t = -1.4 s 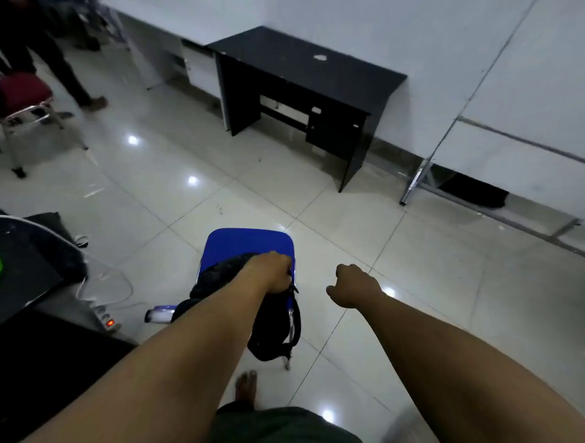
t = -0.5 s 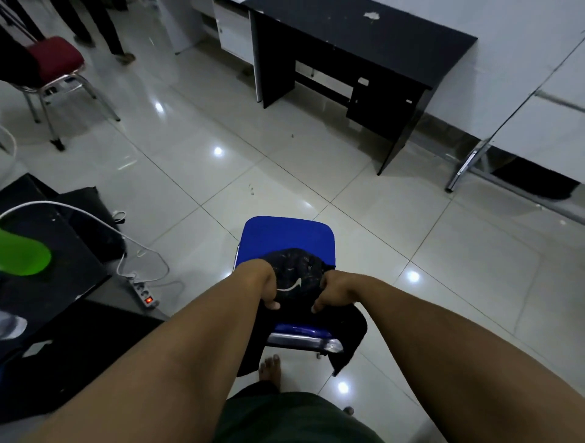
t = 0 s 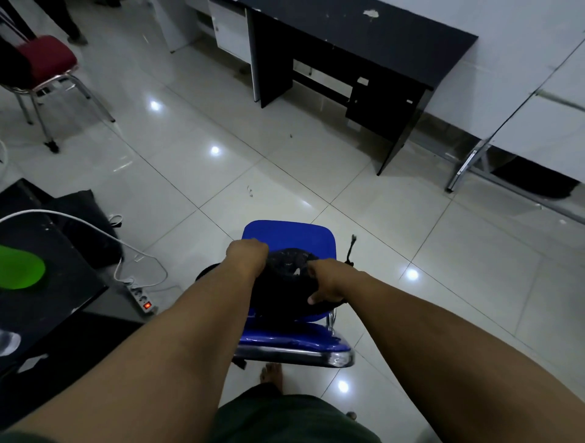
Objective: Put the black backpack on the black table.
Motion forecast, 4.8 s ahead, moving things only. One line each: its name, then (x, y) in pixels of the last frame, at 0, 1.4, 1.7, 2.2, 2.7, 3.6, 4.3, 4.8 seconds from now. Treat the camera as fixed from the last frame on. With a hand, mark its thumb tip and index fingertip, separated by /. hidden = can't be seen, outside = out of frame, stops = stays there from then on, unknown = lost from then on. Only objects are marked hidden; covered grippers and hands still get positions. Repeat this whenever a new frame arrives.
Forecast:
black backpack with white swoosh logo: (285, 285) (481, 255) (523, 210) (500, 160) (525, 78) outside outside outside
left hand: (252, 268)/(254, 260) (468, 192)/(455, 191) (528, 148)/(507, 161) (461, 124)/(462, 115) (490, 50)/(499, 43) outside outside outside
right hand: (310, 301)/(310, 276) (443, 213)/(452, 201) (508, 171)/(496, 172) (512, 136)/(507, 129) (536, 64)/(532, 55) outside outside outside

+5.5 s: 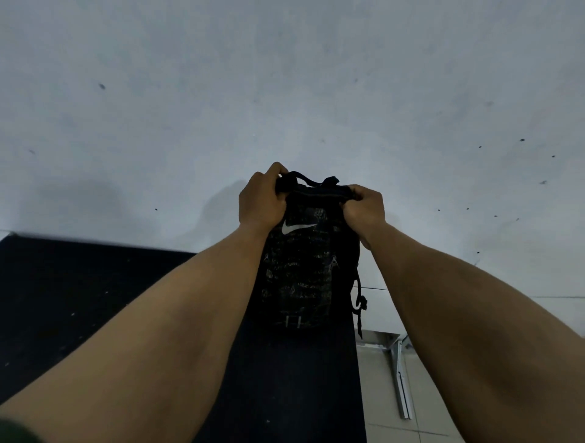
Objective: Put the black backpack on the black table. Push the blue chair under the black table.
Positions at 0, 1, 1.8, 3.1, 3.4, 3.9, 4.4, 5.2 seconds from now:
black backpack with white swoosh logo: (306, 260) (301, 261) (291, 243) (287, 225) stops
left hand: (282, 193)/(287, 179) (287, 189)/(281, 183) (284, 247)/(280, 237) outside outside outside unknown
right hand: (348, 211)/(334, 195) (341, 189)/(345, 185) (307, 269)/(312, 276) outside outside outside outside unknown

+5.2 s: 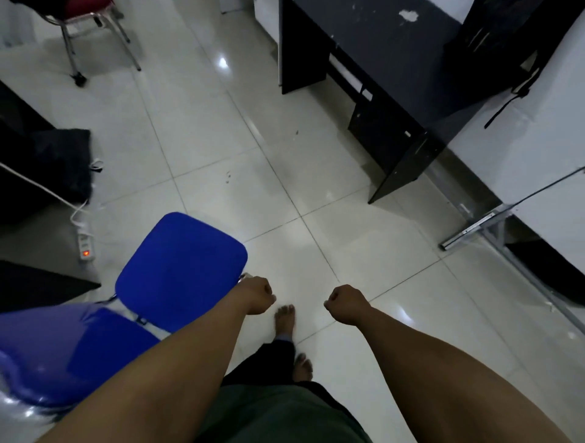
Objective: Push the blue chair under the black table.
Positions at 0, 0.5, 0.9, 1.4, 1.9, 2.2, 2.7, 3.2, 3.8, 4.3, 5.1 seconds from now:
blue chair with chrome frame: (165, 288) (165, 288) (165, 288) (165, 288) (165, 288) (165, 288) (172, 282) (168, 283) (174, 280) (183, 265) (187, 267)
left hand: (275, 292)/(267, 292) (208, 328)/(206, 323) (175, 349)/(171, 349) (122, 379)/(122, 376) (57, 362)/(70, 351) (23, 357)/(35, 345) outside/(8, 353) outside/(3, 347) outside/(16, 332) (10, 326)/(37, 313) (13, 334)/(45, 314)
right hand: (326, 302)/(332, 305) (263, 327)/(270, 331) (225, 354)/(233, 356) (166, 388)/(178, 388) (94, 363)/(96, 369) (76, 362)/(86, 363) (27, 357)/(51, 364) outside/(13, 387) (11, 386)/(29, 363) (61, 352)/(66, 337) (65, 352)/(75, 329)

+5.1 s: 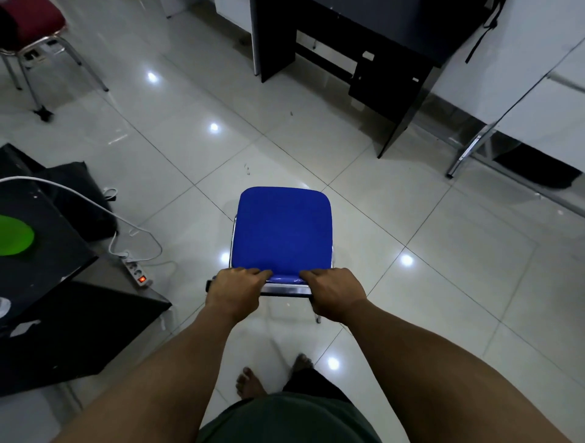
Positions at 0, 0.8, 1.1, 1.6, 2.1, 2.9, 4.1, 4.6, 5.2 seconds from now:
blue chair with chrome frame: (282, 241) (287, 205) (286, 188) (282, 172) (277, 159) (267, 139) (248, 98) (232, 88) (220, 73)
left hand: (254, 294)/(267, 272) (273, 240)/(278, 222) (279, 213)/(282, 197) (276, 187)/(279, 174) (272, 169)/(276, 157) (264, 142)/(267, 130) (233, 93)/(238, 84) (191, 81)/(202, 71) (176, 65)/(186, 55)
right hand: (309, 290)/(300, 274) (313, 233)/(308, 221) (312, 208)/(309, 199) (308, 182)/(306, 173) (302, 166)/(301, 159) (291, 138)/(290, 133) (263, 81)/(263, 78) (227, 71)/(226, 66) (216, 50)/(211, 48)

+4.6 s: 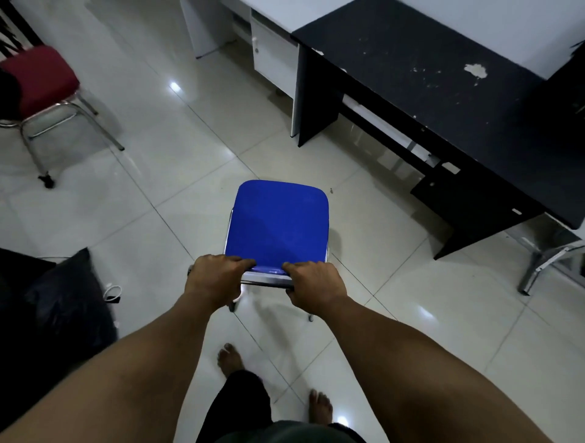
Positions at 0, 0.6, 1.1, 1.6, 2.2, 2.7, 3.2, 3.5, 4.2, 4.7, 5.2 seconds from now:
blue chair with chrome frame: (279, 234) (275, 219) (280, 206) (287, 200) (304, 185) (323, 169) (339, 156) (343, 156) (354, 158) (356, 156) (356, 163)
left hand: (229, 292)/(246, 270) (208, 258)/(223, 239) (225, 220)/(238, 208) (224, 184)/(236, 177) (239, 145)/(252, 140) (274, 117)/(285, 114) (304, 95)/(314, 92) (321, 83)/(331, 78) (345, 67)/(354, 63) (354, 47)/(361, 46) (353, 62)/(361, 60)
right hand: (286, 283)/(284, 267) (270, 244)/(262, 233) (279, 219)/(275, 212) (263, 197)/(263, 192) (263, 159)/(273, 159) (297, 129)/(305, 130) (322, 105)/(331, 105) (336, 91)/(347, 89) (357, 75)/(368, 74) (374, 57)/(378, 61) (367, 71)/(378, 71)

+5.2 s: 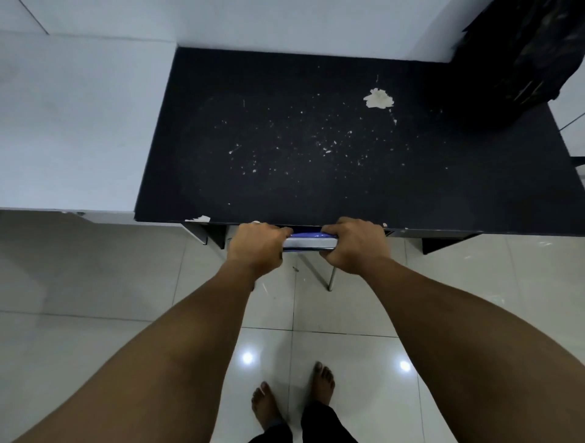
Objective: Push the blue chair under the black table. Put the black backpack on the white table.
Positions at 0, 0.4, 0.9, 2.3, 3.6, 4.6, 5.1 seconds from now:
blue chair with chrome frame: (307, 242) (306, 242) (303, 234) (303, 211) stops
left hand: (286, 246)/(289, 229) (285, 247)/(287, 228) (273, 254)/(278, 224) outside outside outside outside
right hand: (317, 247)/(321, 226) (314, 249)/(318, 227) (335, 256)/(331, 235) (311, 442)/(323, 429) outside outside outside

